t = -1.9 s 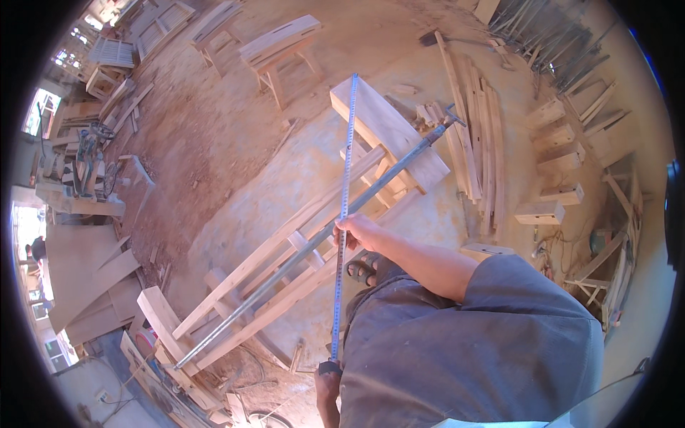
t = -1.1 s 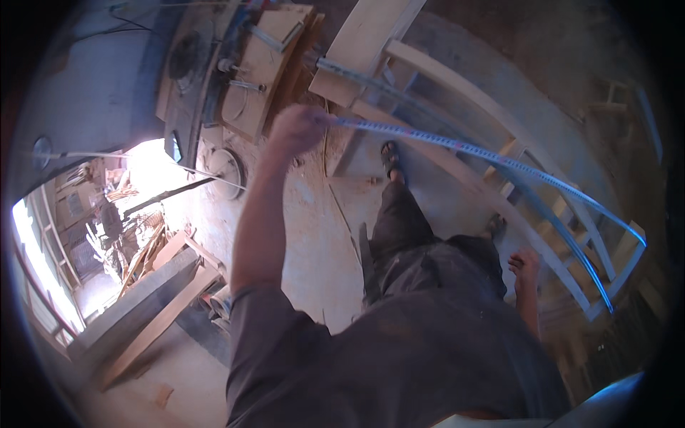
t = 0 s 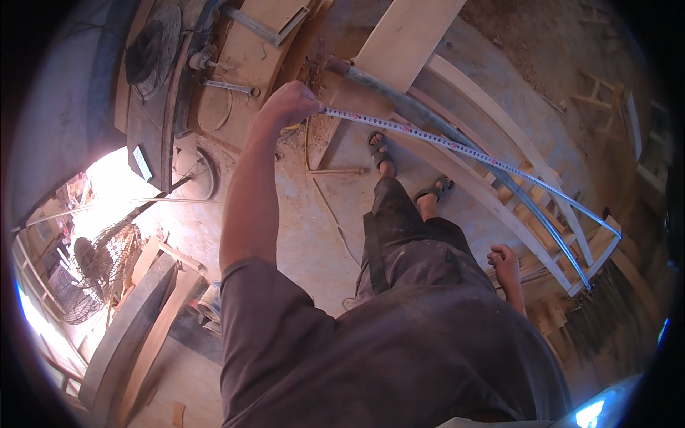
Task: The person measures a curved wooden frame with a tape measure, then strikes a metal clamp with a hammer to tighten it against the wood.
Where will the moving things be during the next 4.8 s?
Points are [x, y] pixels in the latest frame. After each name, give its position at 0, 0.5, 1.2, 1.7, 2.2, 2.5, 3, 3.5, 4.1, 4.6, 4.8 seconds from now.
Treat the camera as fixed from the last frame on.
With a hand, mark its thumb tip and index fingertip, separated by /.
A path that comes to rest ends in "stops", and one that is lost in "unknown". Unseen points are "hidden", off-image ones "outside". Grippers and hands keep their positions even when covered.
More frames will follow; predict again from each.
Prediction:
yellow tape measure: [309, 107] [350, 145] [243, 158] hidden hidden hidden hidden hidden hidden hidden hidden
long metal pipe clamp: [497, 171] [497, 171] [497, 171] [497, 171] [497, 171] [497, 171] [516, 166] [541, 172] [522, 202] [512, 186] [503, 175]
left hand: [318, 108]/[309, 110] [367, 151]/[362, 151] [248, 135]/[249, 133] [231, 97]/[218, 93] [358, 100]/[338, 86] [503, 181]/[505, 159] [561, 255]/[569, 243] [569, 251]/[568, 244] [569, 260]/[568, 255] [570, 267]/[571, 261] [570, 274]/[576, 266]
right hand: [494, 255]/[492, 249] [484, 245]/[483, 241] [475, 248]/[475, 244] [466, 258]/[466, 253] [473, 282]/[472, 277] [482, 300]/[481, 294] [500, 318]/[499, 313] [513, 314]/[511, 309] [589, 269]/[582, 271] [586, 271]/[583, 270] [579, 277]/[579, 275]

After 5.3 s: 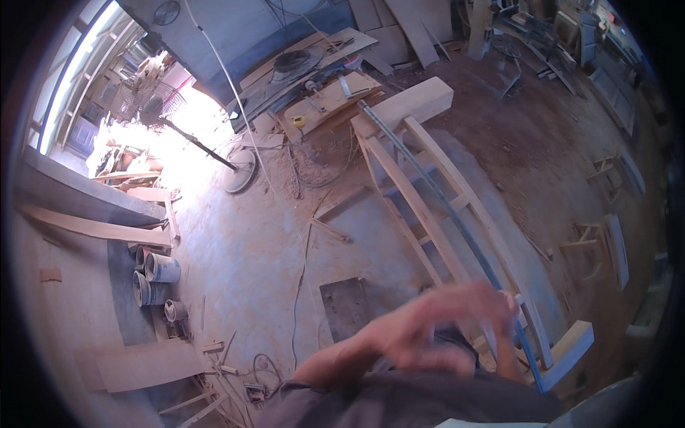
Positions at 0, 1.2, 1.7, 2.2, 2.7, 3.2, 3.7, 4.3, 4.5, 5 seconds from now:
long metal pipe clamp: [455, 219] [455, 219] [455, 219] [455, 219] [455, 219] [461, 307] [450, 292] [460, 331] [441, 319] [471, 325]
silver ring wrench: [315, 106] [315, 106] [308, 123] [482, 336] outside outside [537, 427] [508, 423] [500, 411] [547, 406]
left hand: [474, 357]/[500, 314] [314, 117]/[318, 130] [308, 117]/[309, 120] [446, 332]/[442, 332] [507, 371]/[519, 364] [515, 367]/[515, 360] [514, 358]/[513, 355] stops
right hand: [493, 303]/[493, 297] [386, 226]/[387, 223] [393, 269]/[397, 266] [475, 327]/[474, 323] outside outside outside [497, 426]/outside [498, 399]/[494, 402] [555, 410]/[558, 407]

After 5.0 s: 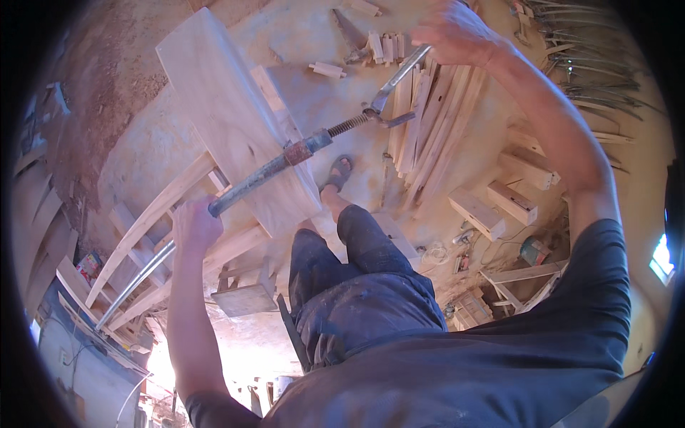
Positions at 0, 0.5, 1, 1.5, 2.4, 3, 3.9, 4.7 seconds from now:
long metal pipe clamp: [216, 208] [195, 213] [202, 209] [198, 216] [204, 204] [204, 208] [205, 219] [223, 203]
silver ring wrench: [402, 73] [424, 134] [429, 166] [413, 129] [427, 122] [406, 103] [404, 135] [400, 180]
left hand: [212, 214]/[216, 201] [210, 210]/[215, 201] [218, 207]/[224, 198] [218, 231]/[213, 211] [145, 263]/[150, 269] [146, 257]/[153, 262] [232, 218]/[235, 210] [228, 215]/[233, 201]
right hand: [432, 51]/[427, 41] [461, 170]/[463, 155] [408, 149]/[404, 148] [400, 116]/[406, 123] [415, 109]/[415, 110] [394, 114]/[399, 117] [390, 147]/[392, 132] [398, 168]/[385, 175]

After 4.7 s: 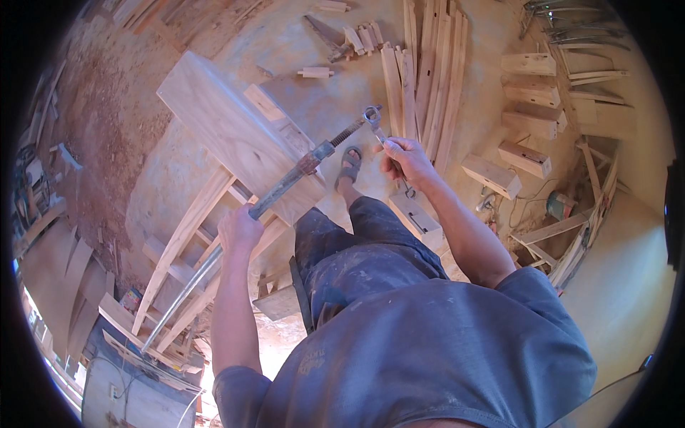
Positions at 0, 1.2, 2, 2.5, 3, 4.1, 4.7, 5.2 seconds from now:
long metal pipe clamp: [248, 216] [272, 238] [246, 277] [263, 223] [261, 230] [233, 235] [162, 319] [162, 319]
silver ring wrench: [391, 153] [333, 83] [368, 134] [404, 161] [388, 155] [376, 144] [236, 346] [224, 359]
left hand: [250, 219]/[253, 206] [258, 228]/[258, 216] [247, 238]/[248, 228] [255, 221]/[256, 211] [260, 221]/[261, 212] [259, 220]/[254, 207] [237, 323]/[243, 311] [229, 345]/[229, 345]
right hand: [386, 143]/[378, 153] [267, 47]/[265, 47] [341, 118]/[342, 129] [437, 193]/[441, 221] [429, 202]/[427, 200] [436, 146]/[433, 129] [267, 334]/[252, 325] [255, 309]/[247, 297]

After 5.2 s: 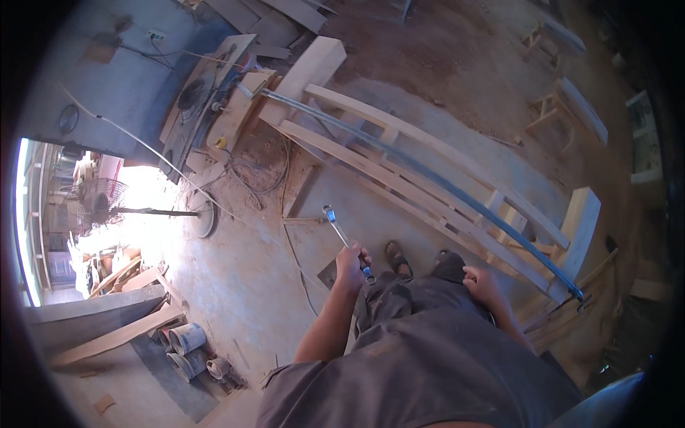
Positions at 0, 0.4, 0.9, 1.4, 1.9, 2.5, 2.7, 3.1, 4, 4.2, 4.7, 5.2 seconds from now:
yellow tape measure: [221, 142] [221, 142] [221, 142] [231, 144] [246, 146] [331, 170] [334, 165] [394, 174] [395, 168] [434, 211] [518, 302] [548, 320]
silver ring wrench: [348, 244] [289, 224] [224, 136] [218, 125] [217, 122] [217, 122] [217, 122] [217, 122] [217, 122] hidden hidden hidden
left hand: [357, 245]/[359, 246] [297, 224]/[299, 225] [233, 148]/[233, 149] [226, 143]/[221, 141] [252, 144]/[249, 142] [331, 165]/[335, 161] [333, 164]/[339, 156] [295, 55]/[294, 50] [311, 48]/[309, 45] [324, 81]/[318, 76] [353, 149]/[352, 145] [426, 193]/[423, 184]
right hand: [465, 282]/[465, 269] [427, 221]/[423, 211] [341, 180]/[343, 172] [317, 173]/[324, 168] [291, 156]/[295, 160] [324, 171]/[333, 154] [324, 168]/[337, 152] [392, 174]/[396, 175] [392, 165]/[394, 172] [439, 208]/[439, 212] [517, 303]/[513, 301] [549, 318]/[545, 320]

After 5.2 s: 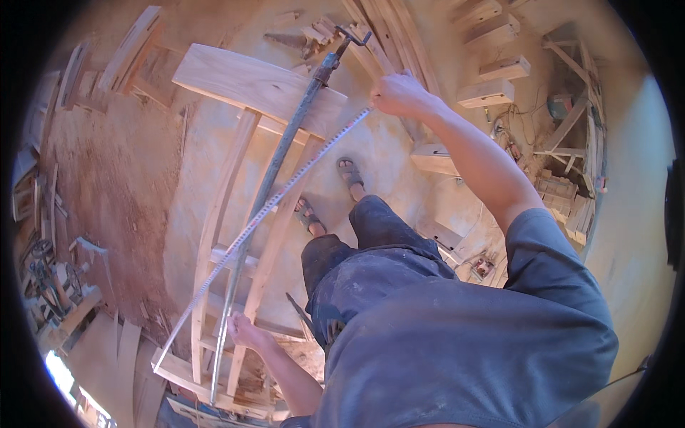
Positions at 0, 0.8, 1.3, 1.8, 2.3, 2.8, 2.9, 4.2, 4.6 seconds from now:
yellow tape measure: [380, 101] [359, 99] [363, 117] [347, 247] [352, 283] [355, 295] [354, 296] [317, 354] [308, 354]
left hand: [242, 318]/[235, 315] [293, 290]/[280, 294] [289, 262]/[287, 258] [319, 251]/[320, 244] [345, 276]/[357, 275] [350, 283]/[360, 289] [350, 284]/[360, 290] [309, 338]/[321, 342] [303, 335]/[315, 340]
right hand: [377, 102]/[381, 105] [356, 100]/[358, 103] [361, 121]/[365, 124] [337, 234]/[342, 233] [277, 228]/[284, 234] [269, 161]/[270, 170] [269, 166]/[270, 174] [249, 207]/[254, 213] [240, 200]/[245, 205]

